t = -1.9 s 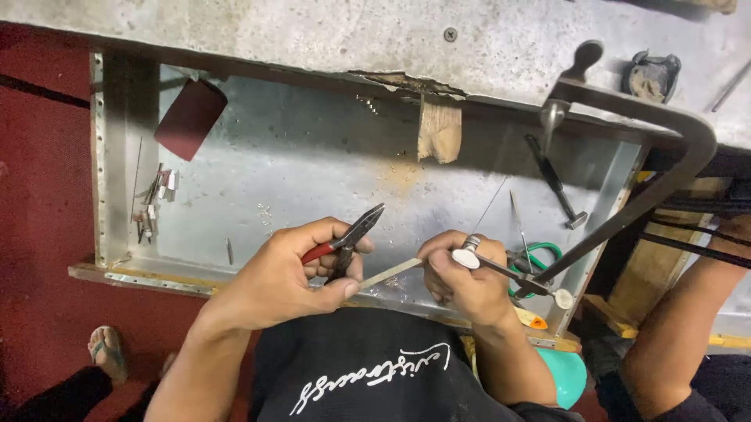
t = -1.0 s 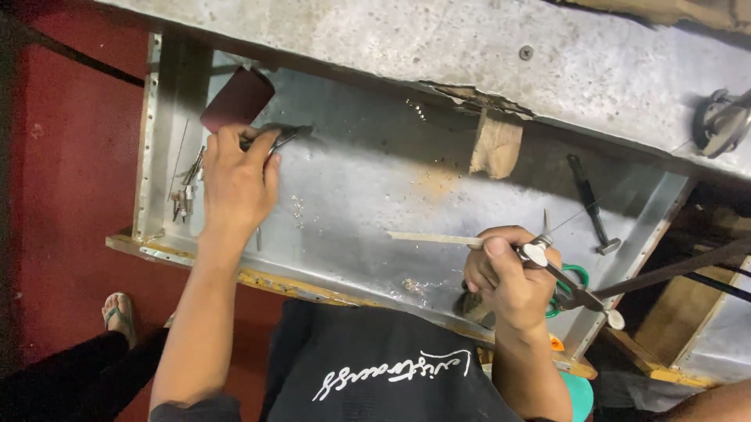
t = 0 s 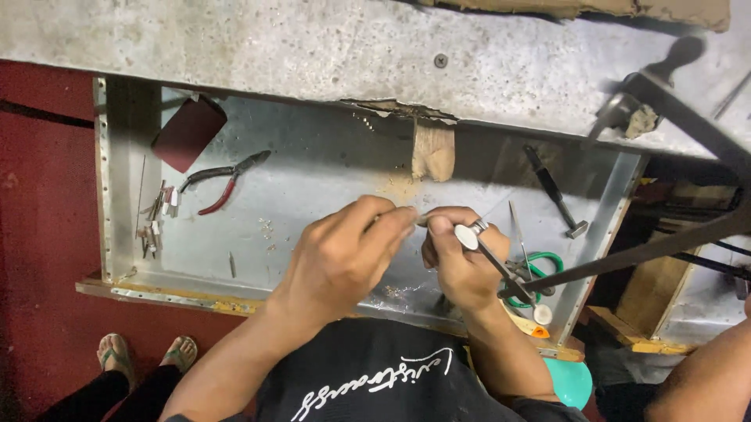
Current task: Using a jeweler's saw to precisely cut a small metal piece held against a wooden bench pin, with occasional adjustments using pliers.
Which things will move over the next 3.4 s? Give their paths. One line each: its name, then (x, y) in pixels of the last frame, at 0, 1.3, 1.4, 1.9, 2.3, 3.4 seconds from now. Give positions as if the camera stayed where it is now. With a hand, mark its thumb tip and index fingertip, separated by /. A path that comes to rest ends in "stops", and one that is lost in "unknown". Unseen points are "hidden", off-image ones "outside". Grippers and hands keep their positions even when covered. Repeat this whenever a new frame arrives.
jeweler's saw: (640, 240) (449, 179) (451, 177) (450, 179) (450, 179) (447, 185)
thin flat metal strip: (413, 220) (403, 185) stops
left hand: (405, 223)/(410, 213) (403, 185)/(409, 198) (404, 184)/(412, 194) (398, 185)/(414, 190) (401, 177)/(419, 183) (401, 173)/(418, 181)
right hand: (438, 219)/(428, 227) (420, 204)/(424, 199) (420, 205)/(423, 199) (422, 198)/(425, 208) (423, 195)/(424, 204) (420, 196)/(421, 210)

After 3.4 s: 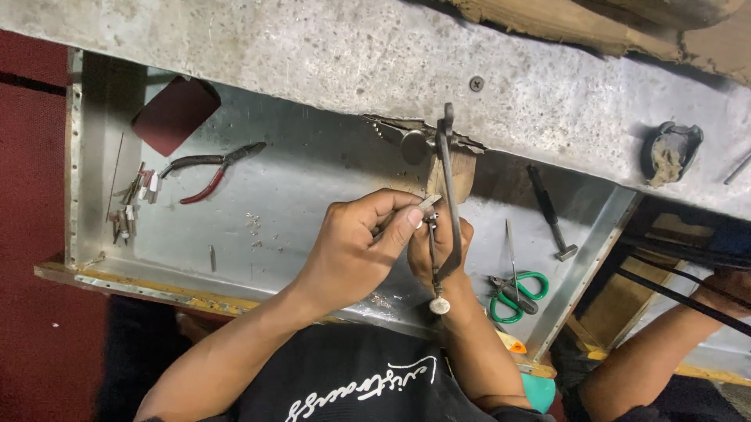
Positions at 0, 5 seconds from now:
jeweler's saw: (452, 206) (481, 199)

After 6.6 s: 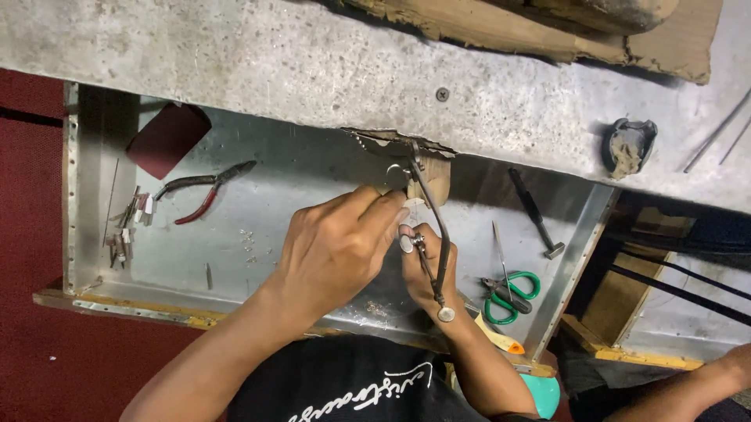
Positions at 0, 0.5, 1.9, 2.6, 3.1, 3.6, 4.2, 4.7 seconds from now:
jeweler's saw: (440, 227) (439, 226) (454, 201) (446, 226) (446, 207) (439, 219) (452, 218) (445, 222)
right hand: (407, 228)/(410, 253) (410, 220)/(412, 243) (405, 210)/(418, 237) (414, 218)/(416, 240) (404, 209)/(419, 230) (409, 209)/(422, 234) (409, 216)/(417, 238) (409, 211)/(417, 229)

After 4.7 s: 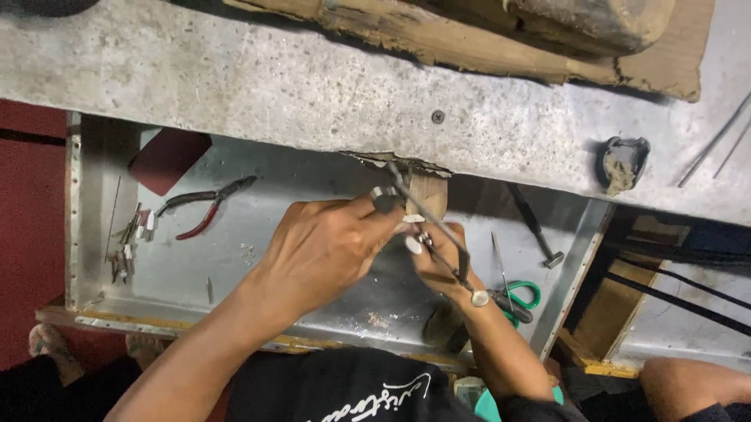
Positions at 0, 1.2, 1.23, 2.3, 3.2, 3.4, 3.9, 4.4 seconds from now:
jeweler's saw: (445, 232) (442, 239) (442, 238) (447, 234) (441, 226) (445, 235) (430, 229) (445, 218)
right hand: (409, 221)/(417, 239) (409, 240)/(413, 268) (408, 240)/(413, 269) (411, 234)/(419, 250) (413, 230)/(417, 248) (413, 230)/(420, 252) (407, 222)/(409, 243) (409, 218)/(413, 236)

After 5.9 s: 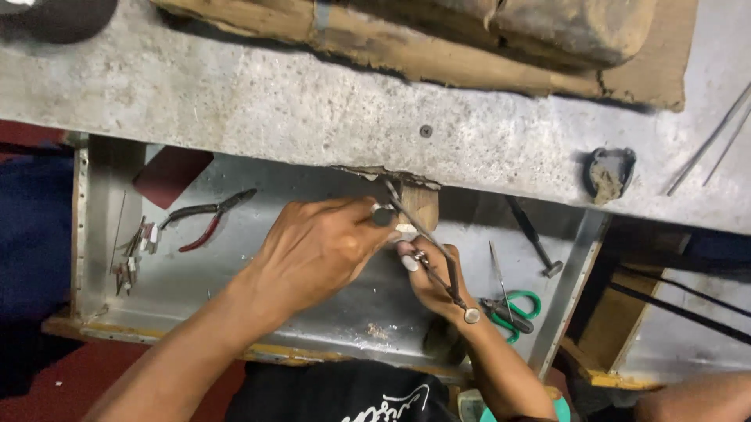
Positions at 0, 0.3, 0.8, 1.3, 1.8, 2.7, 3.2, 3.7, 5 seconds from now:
jeweler's saw: (439, 247) (439, 257) (435, 250) (422, 232) (416, 252) (437, 257) (417, 245) (433, 256) (440, 249)
thin flat metal strip: (400, 227) (399, 227) (401, 227) (401, 227) (395, 229) (400, 226) (399, 228) (364, 222) (368, 222)
left hand: (387, 232)/(387, 234) (389, 234)/(385, 232) (383, 232)/(386, 233) (382, 233)/(379, 240) (383, 236)/(378, 240) (390, 238)/(370, 241) (385, 231)/(377, 241) (374, 235)/(373, 224) (393, 224)/(396, 233)
right hand: (410, 242)/(409, 251) (408, 249)/(413, 264) (402, 246)/(415, 268) (400, 235)/(416, 259) (407, 245)/(411, 261) (411, 246)/(423, 272) (409, 233)/(421, 260) (412, 239)/(422, 269) (412, 250)/(422, 276)

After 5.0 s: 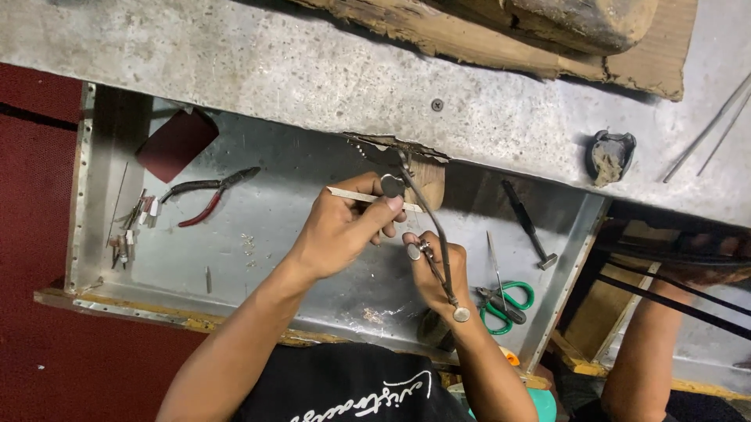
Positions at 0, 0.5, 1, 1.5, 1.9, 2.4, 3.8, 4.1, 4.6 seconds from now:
jeweler's saw: (439, 234) (435, 235) (425, 237) (445, 210) (428, 219) (410, 217) (427, 250) stops
right hand: (411, 235)/(420, 261) (415, 233)/(425, 261) (407, 235)/(416, 261) (409, 218)/(414, 237) (408, 225)/(417, 248) (409, 220)/(419, 244) (412, 239)/(419, 262) stops

